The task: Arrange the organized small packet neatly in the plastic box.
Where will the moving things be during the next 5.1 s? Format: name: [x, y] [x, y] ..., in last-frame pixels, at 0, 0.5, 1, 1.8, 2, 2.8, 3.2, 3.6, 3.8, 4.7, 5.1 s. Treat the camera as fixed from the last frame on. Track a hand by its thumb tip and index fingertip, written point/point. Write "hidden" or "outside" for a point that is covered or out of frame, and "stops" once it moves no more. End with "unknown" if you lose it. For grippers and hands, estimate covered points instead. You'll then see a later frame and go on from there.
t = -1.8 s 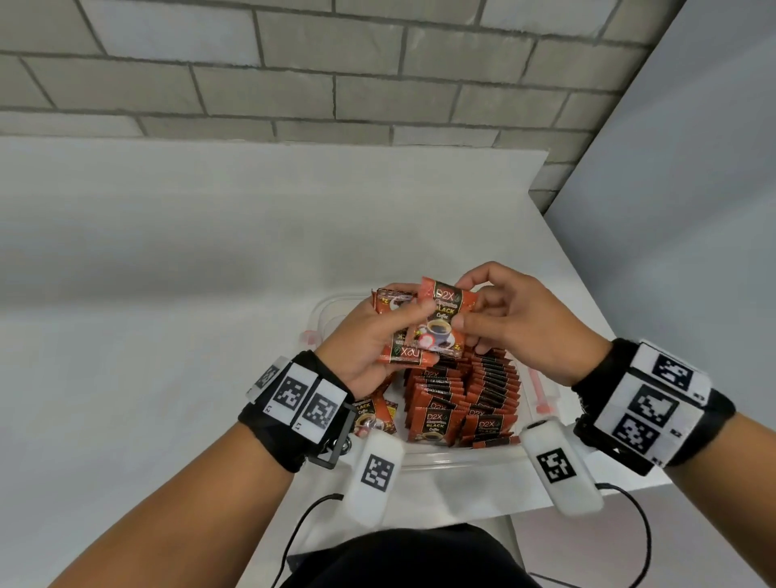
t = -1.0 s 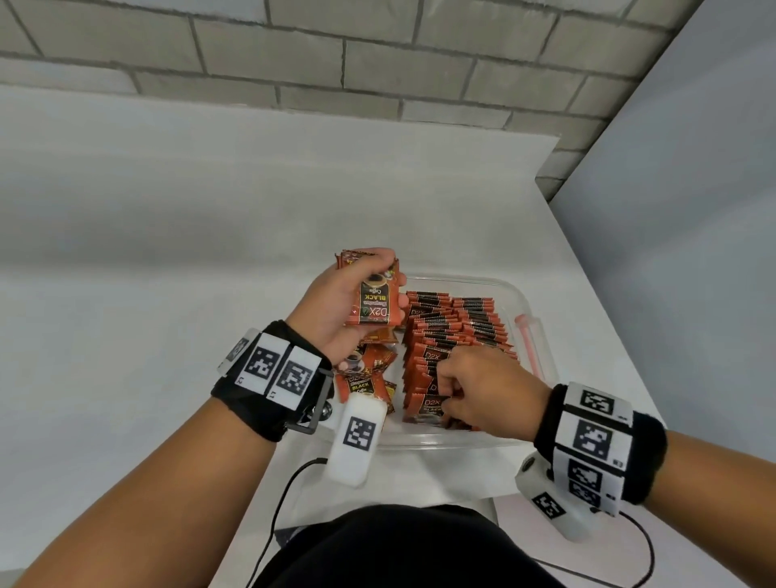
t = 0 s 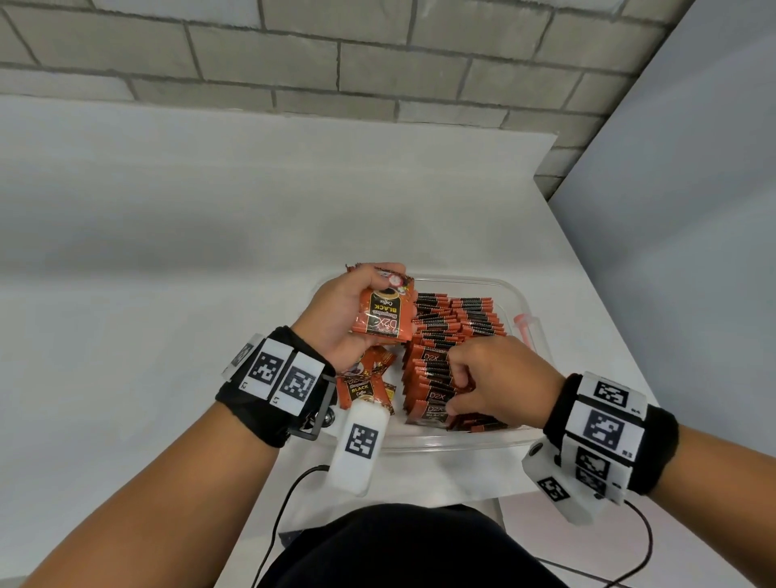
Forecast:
orange coffee sachet: [386, 312] [415, 313] [435, 307] [436, 396] [424, 410] [422, 410] [433, 415] [433, 415] [433, 415] hidden hidden
orange coffee sachet: hidden [382, 319] [391, 310] [371, 304] [374, 310] [380, 312] [399, 326] [442, 303] [436, 292] [424, 409] [425, 416]
orange coffee sachet: hidden hidden hidden hidden hidden hidden hidden [402, 324] [401, 313] [371, 304] [375, 304]
left hand: [391, 279]/[409, 268] [415, 288]/[421, 282] [434, 293]/[432, 268] [390, 264]/[396, 254] [396, 271]/[401, 263] [403, 273]/[408, 268] [405, 306]/[418, 289] [434, 275]/[442, 279] [427, 266]/[438, 272] [392, 268]/[393, 262] [396, 270]/[399, 264]
right hand: [439, 408]/[458, 387] [443, 382]/[463, 378] [437, 320]/[450, 291] [444, 384]/[410, 362] [438, 398]/[432, 390] [433, 399]/[418, 386] [457, 338]/[463, 323] [458, 295]/[466, 289] [443, 314]/[452, 305] [437, 404]/[445, 403] [449, 402]/[448, 404]

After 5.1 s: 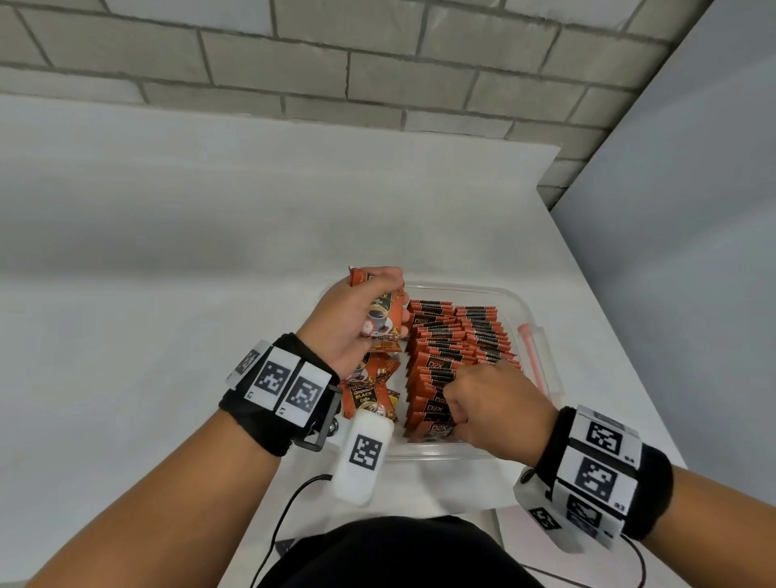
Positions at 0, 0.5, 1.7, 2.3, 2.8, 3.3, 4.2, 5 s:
orange coffee sachet: [383, 312] [396, 320] [442, 416] [428, 430] [433, 434] [433, 434] hidden hidden
orange coffee sachet: hidden hidden [380, 312] [383, 315] [395, 316] [436, 306] [446, 417] [429, 431]
left hand: [404, 278]/[407, 272] [401, 292]/[419, 279] [407, 285]/[411, 274] [406, 289]/[413, 276] [399, 299]/[414, 292] [415, 274]/[435, 295] [427, 347]/[415, 379] [431, 354]/[421, 379]
right hand: [454, 411]/[453, 413] [443, 377]/[457, 372] [445, 396]/[432, 394] [447, 423]/[444, 425] [439, 411]/[444, 411] [453, 309]/[467, 314] [455, 402]/[440, 393] [439, 423]/[432, 430]

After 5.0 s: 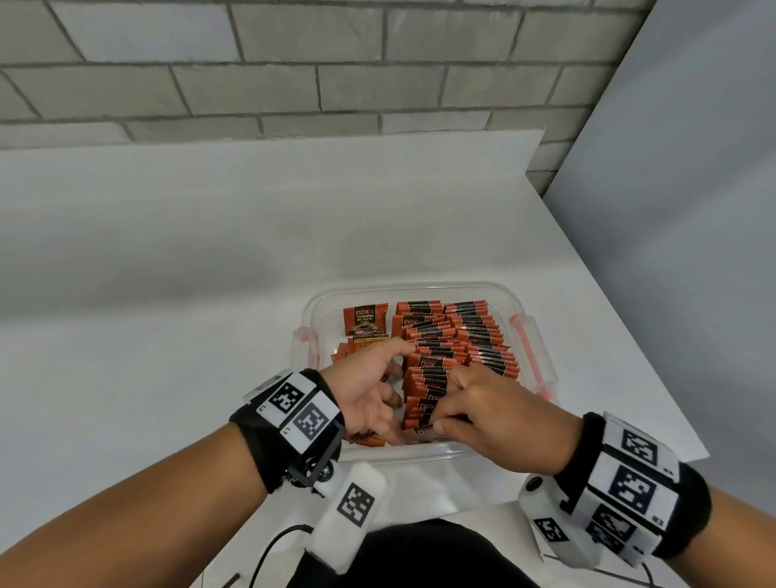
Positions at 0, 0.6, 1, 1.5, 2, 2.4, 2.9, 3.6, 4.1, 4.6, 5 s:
left hand: [419, 355]/[414, 380] [423, 358]/[419, 381] [419, 360]/[412, 379] [423, 362]/[423, 387] [419, 349]/[426, 387] [418, 347]/[421, 384] [416, 320]/[420, 355] [416, 318]/[429, 355] [414, 315]/[428, 350] [414, 310]/[428, 346] [416, 308]/[426, 345]
right hand: [428, 423]/[425, 430] [456, 418]/[451, 429] [452, 418]/[428, 428] [457, 434]/[437, 450] [466, 378]/[451, 373] [462, 382]/[445, 375] [464, 353]/[448, 326] [466, 343]/[447, 318] [466, 335]/[450, 315] [464, 334]/[448, 312] [457, 332]/[443, 312]

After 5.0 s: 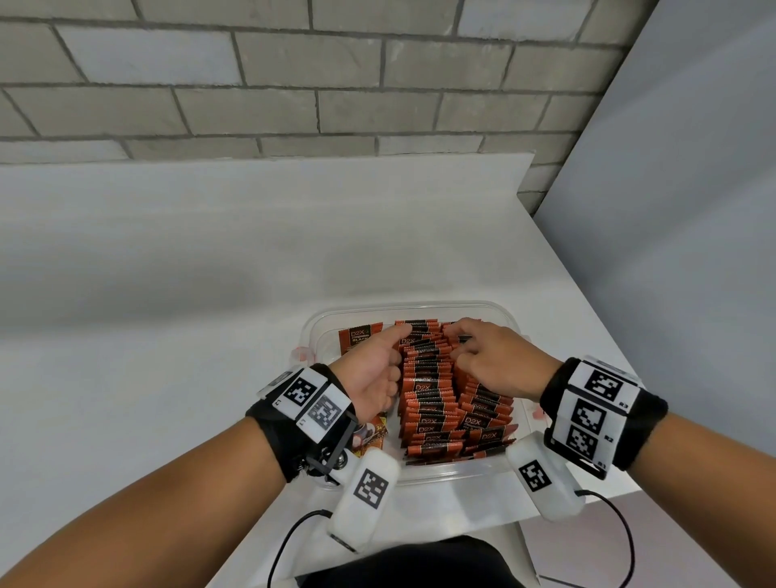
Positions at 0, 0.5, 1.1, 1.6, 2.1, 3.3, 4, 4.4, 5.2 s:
bunch of orange coffee sachets: [372, 432] [372, 432] [372, 432] [372, 432] [372, 432] [372, 432] [372, 432] [375, 442] [361, 387]
left hand: [414, 327]/[424, 364] [404, 320]/[423, 357] [404, 318]/[420, 353] [407, 317]/[425, 348] [407, 315]/[432, 342] [293, 329]/[296, 328] [318, 361]/[316, 345] [319, 360]/[317, 345] [301, 328]/[297, 314]
right hand: [455, 351]/[440, 331] [453, 349]/[437, 327] [449, 344]/[436, 323] [450, 340]/[440, 315] [451, 338]/[439, 314] [357, 357]/[362, 344] [353, 406]/[350, 370] [351, 441]/[355, 412] [340, 393]/[338, 373]

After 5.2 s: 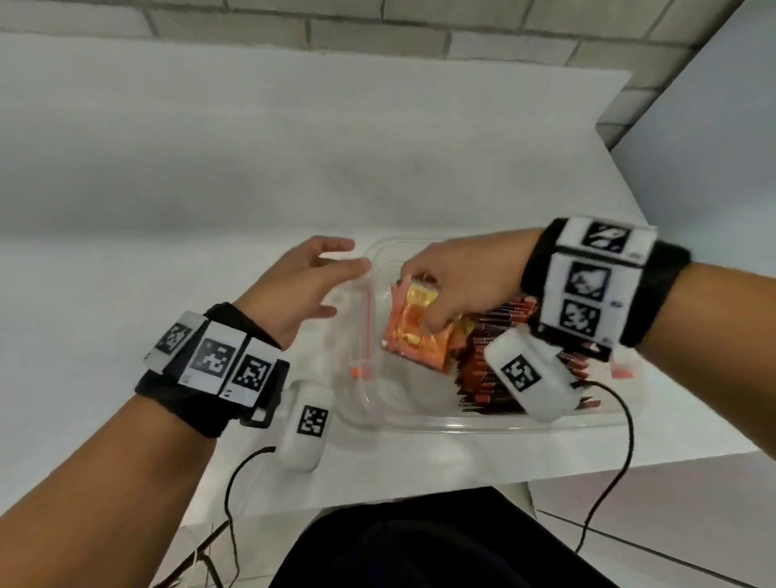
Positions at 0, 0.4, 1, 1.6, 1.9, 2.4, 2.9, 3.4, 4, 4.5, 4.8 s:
bunch of orange coffee sachets: [423, 327] [494, 289] [518, 258] [499, 253] [493, 251] [498, 248] [546, 247] [560, 265] [544, 262] [524, 240] [511, 239]
left hand: [369, 255]/[361, 239] [549, 250]/[549, 260] [556, 254]/[558, 233] [517, 240]/[510, 225] [499, 243]/[503, 224] [475, 234]/[496, 220] [513, 238]/[523, 239] [646, 231]/[621, 243] [580, 234]/[603, 231] [535, 171]/[581, 208] [534, 177]/[564, 203]
right hand: [413, 331]/[409, 309] [504, 282]/[492, 240] [573, 235]/[554, 222] [558, 241]/[548, 220] [546, 242]/[536, 219] [547, 245]/[536, 223] [590, 241]/[579, 215] [601, 263]/[575, 228] [518, 314]/[573, 144] [494, 291]/[545, 128] [480, 283]/[520, 136]

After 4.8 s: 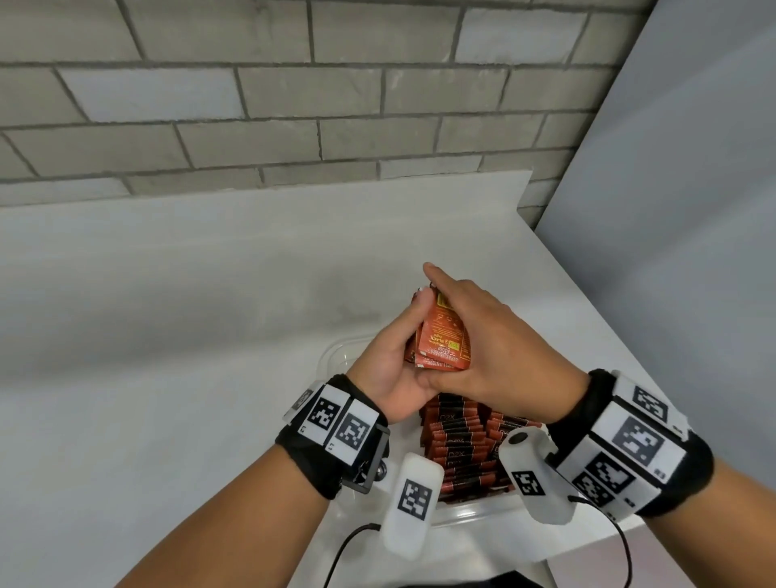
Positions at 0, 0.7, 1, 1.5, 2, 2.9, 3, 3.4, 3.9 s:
bunch of orange coffee sachets: [439, 332] [448, 348] [432, 346] [427, 337] [394, 338] [417, 353] [430, 358] [443, 374] [421, 372]
orange coffee sachet: hidden [503, 325] [481, 357] [534, 409] [539, 470] [519, 474] [528, 477] [539, 484] [539, 484]
orange coffee sachet: hidden [454, 357] [435, 351] [435, 340] [401, 343] [422, 357] [438, 361] [474, 380] [477, 379]
left hand: [436, 288]/[470, 301] [443, 308]/[470, 308] [461, 347]/[464, 300] [450, 324]/[450, 293] [411, 326]/[414, 300] [433, 346]/[439, 314] [443, 354]/[448, 314] [482, 366]/[477, 329] [460, 386]/[462, 325]
right hand: [411, 379]/[421, 257] [500, 322]/[523, 313] [478, 406]/[470, 380] [535, 393]/[524, 382] [546, 456]/[530, 460] [527, 466]/[522, 470] [518, 465]/[523, 467] [481, 361]/[483, 337] [487, 376]/[477, 339]

